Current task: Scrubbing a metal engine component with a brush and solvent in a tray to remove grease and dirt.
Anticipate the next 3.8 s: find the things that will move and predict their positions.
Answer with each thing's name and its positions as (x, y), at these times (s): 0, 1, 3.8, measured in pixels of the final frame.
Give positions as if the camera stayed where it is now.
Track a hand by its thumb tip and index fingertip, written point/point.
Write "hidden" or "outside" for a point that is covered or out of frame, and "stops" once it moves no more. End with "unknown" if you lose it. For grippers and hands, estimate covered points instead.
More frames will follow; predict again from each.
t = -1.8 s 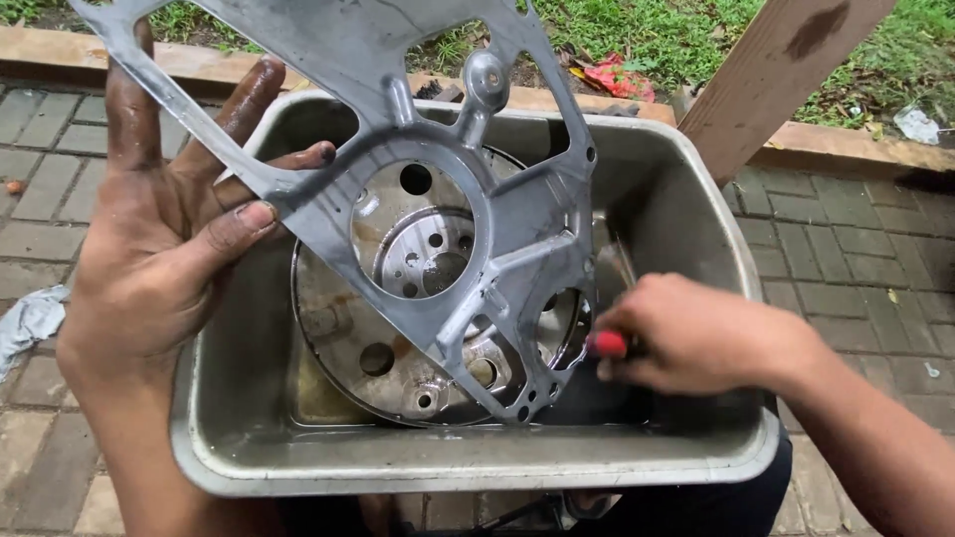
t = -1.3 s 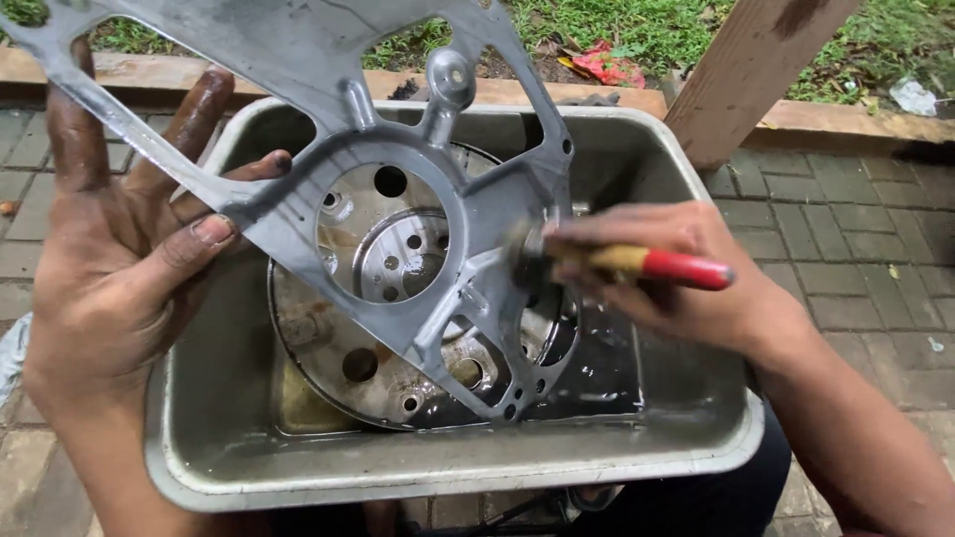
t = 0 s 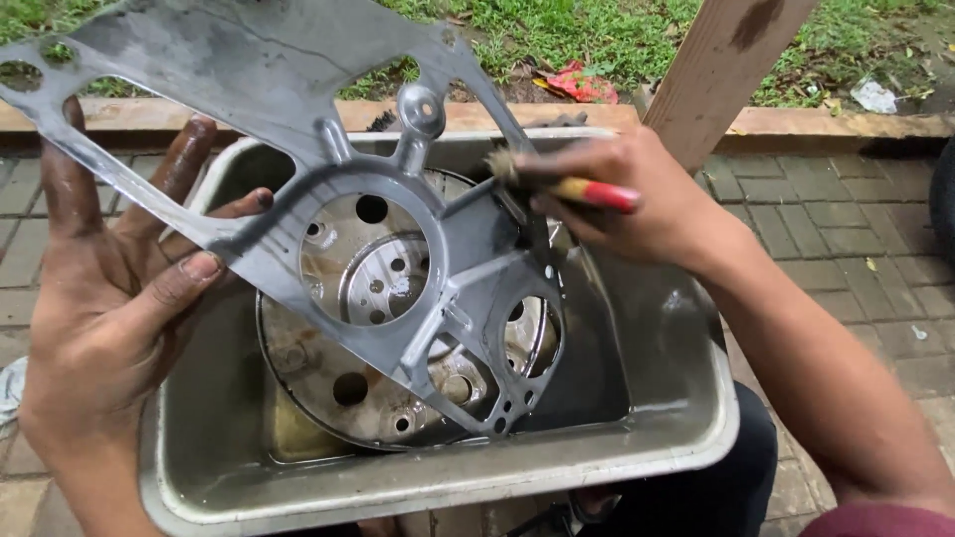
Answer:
gray metal engine plate with cutouts: (349, 170) (354, 171) (322, 177)
paintbrush with red and yellow handle: (563, 185) (597, 214) hidden
left hand: (213, 263)/(71, 106) (206, 270)/(70, 128) (213, 258)/(34, 110)
right hand: (540, 206)/(511, 169) (578, 259)/(547, 235) unknown

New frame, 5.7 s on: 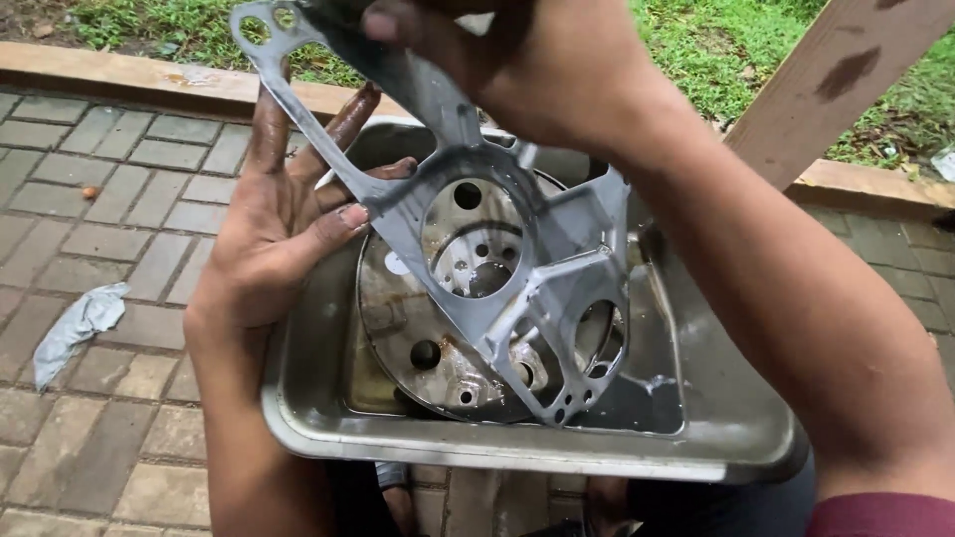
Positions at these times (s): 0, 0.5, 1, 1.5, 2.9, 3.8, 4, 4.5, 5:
gray metal engine plate with cutouts: (463, 164) (455, 171) (454, 182) (446, 168) (453, 221) (447, 205) (449, 196) (448, 144) (455, 152)
paintbrush with red and yellow handle: hidden (362, 86) (401, 150) (405, 119) (300, 51) (358, 59) (332, 46) (448, 214) (542, 163)
left hand: (360, 218)/(266, 74) (359, 214)/(303, 79) (358, 216)/(270, 71) (359, 214)/(268, 72) (364, 209)/(294, 70) (358, 212)/(279, 72) (356, 212)/(290, 68) (362, 208)/(270, 68) (363, 208)/(270, 65)

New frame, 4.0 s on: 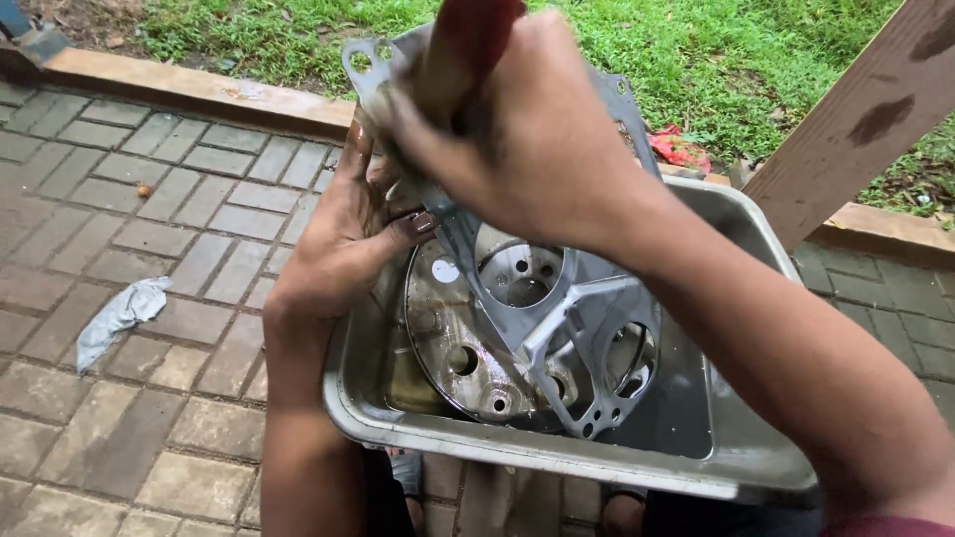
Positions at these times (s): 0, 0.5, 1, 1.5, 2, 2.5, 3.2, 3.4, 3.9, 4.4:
gray metal engine plate with cutouts: (507, 213) (510, 168) (515, 175) (519, 174) (520, 178) (518, 176) (519, 179) stops
paintbrush with red and yellow handle: (445, 82) (519, 227) (599, 190) (562, 262) (545, 331) (584, 247) (623, 205) (623, 243) (620, 217) (672, 238)
right hand: (386, 112)/(439, 119) (465, 264)/(457, 256) (545, 207)/(541, 196) (524, 279)/(484, 249) (543, 328)/(480, 303) (569, 255)/(515, 216) (598, 236)/(564, 199) (619, 268)/(583, 249) (607, 247)/(615, 239) (648, 268)/(639, 264)

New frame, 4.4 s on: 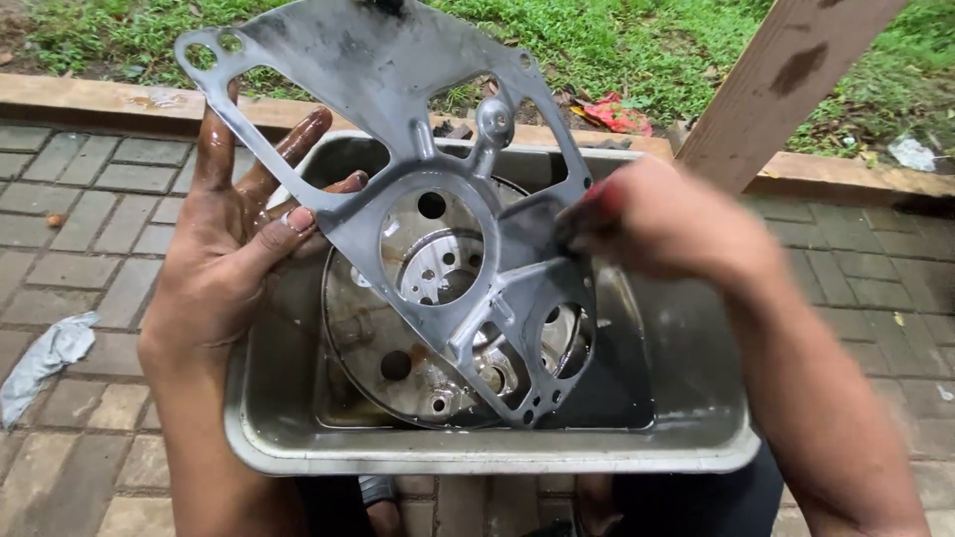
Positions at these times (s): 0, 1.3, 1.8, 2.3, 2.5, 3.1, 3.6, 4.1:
paintbrush with red and yellow handle: (588, 213) (577, 244) (566, 246) (594, 195) (562, 224) (590, 237) (613, 278) (594, 160)
left hand: (306, 215)/(219, 86) (300, 225)/(238, 104) (300, 222)/(235, 98) (301, 226)/(243, 108) (303, 225)/(242, 105) (301, 226)/(235, 105) (303, 220)/(222, 93) (303, 222)/(226, 99)
right hand: (568, 247)/(560, 243) (559, 270)/(535, 258) (550, 277)/(525, 265) (574, 216)/(589, 229) (543, 253)/(554, 247) (553, 277)/(543, 262) (611, 313)/(628, 304) (540, 176)/(536, 129)

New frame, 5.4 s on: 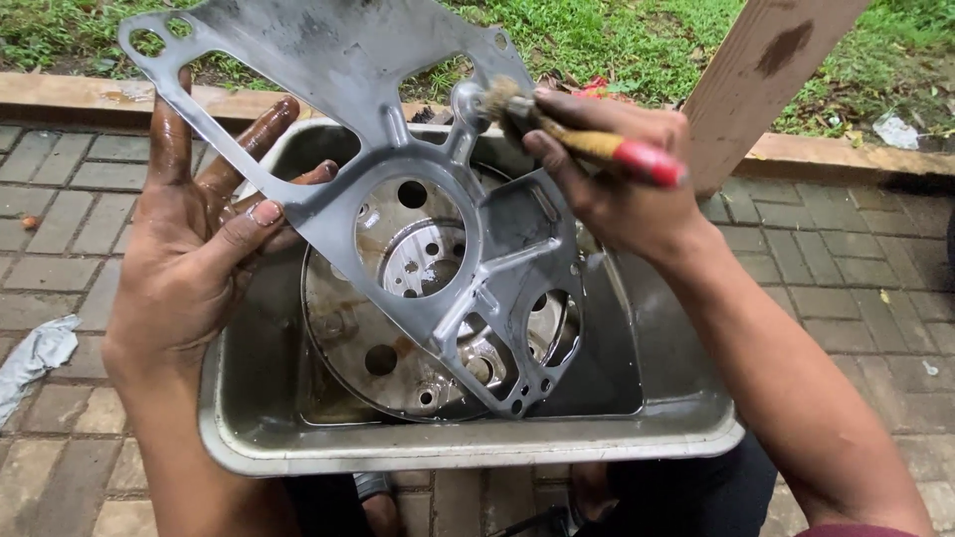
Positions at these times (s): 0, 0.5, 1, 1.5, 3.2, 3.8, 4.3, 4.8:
gray metal engine plate with cutouts: (398, 161) (402, 162) (397, 159) (389, 155) (380, 156) (387, 154) (388, 160) (529, 97)
paintbrush with red and yellow handle: (577, 139) (544, 131) (517, 19) outside outside (554, 54) (468, 309) (511, 184)
left hand: (273, 213)/(174, 83) (269, 214)/(177, 97) (272, 214)/(167, 74) (277, 213)/(178, 77) (275, 209)/(174, 72) (279, 211)/(177, 72) (281, 206)/(171, 72) (152, 223)/(76, 59)
right hand: (525, 143)/(530, 108) (505, 133)/(499, 92) (475, 30)/outside outside outside/(370, 28) (492, 62)/(495, 52) (444, 344)/(438, 297) (477, 229)/(482, 232)

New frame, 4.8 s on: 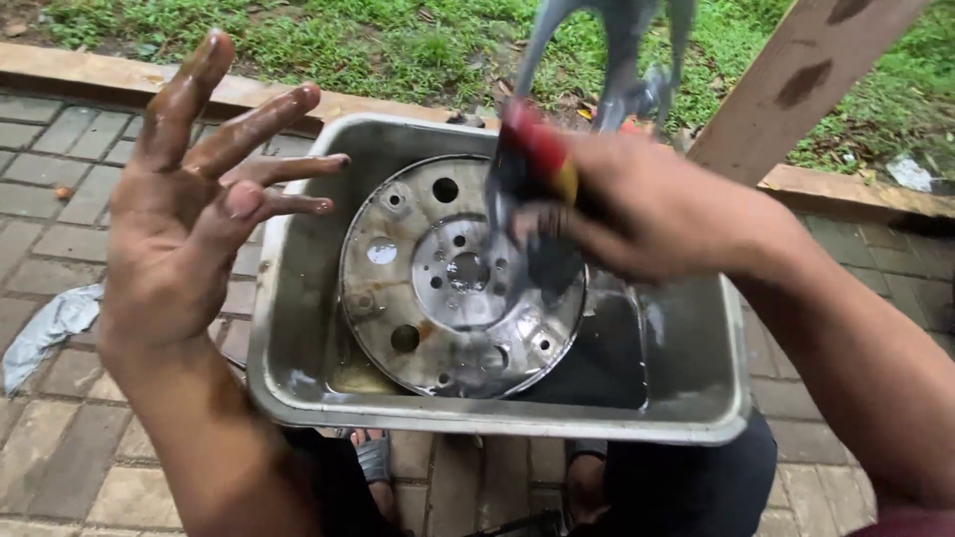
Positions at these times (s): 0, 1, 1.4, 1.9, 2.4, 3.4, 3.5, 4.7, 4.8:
gray metal engine plate with cutouts: (579, 104) (467, 118) (470, 161) (436, 175) (414, 156) (410, 162) (412, 163) (405, 176) (406, 178)
paintbrush with red and yellow handle: (555, 179) (619, 146) (653, 209) (621, 331) (605, 293) (544, 319) (557, 307) (545, 346) (550, 339)
left hand: (257, 184)/(214, 43) (327, 190)/(335, 167) (299, 181)/(300, 151) (251, 151)/(261, 131) (214, 137)/(205, 101) (215, 139)/(216, 113) (217, 142)/(214, 110) (272, 186)/(194, 82) (277, 186)/(202, 79)
right hand: (524, 216)/(523, 222) (617, 42)/(602, 79) (600, 213)/(608, 266) (605, 356)/(633, 353) (593, 314)/(583, 303) (534, 344)/(548, 352) (544, 323)/(593, 315) (522, 367)/(571, 363) (529, 359)/(555, 360)

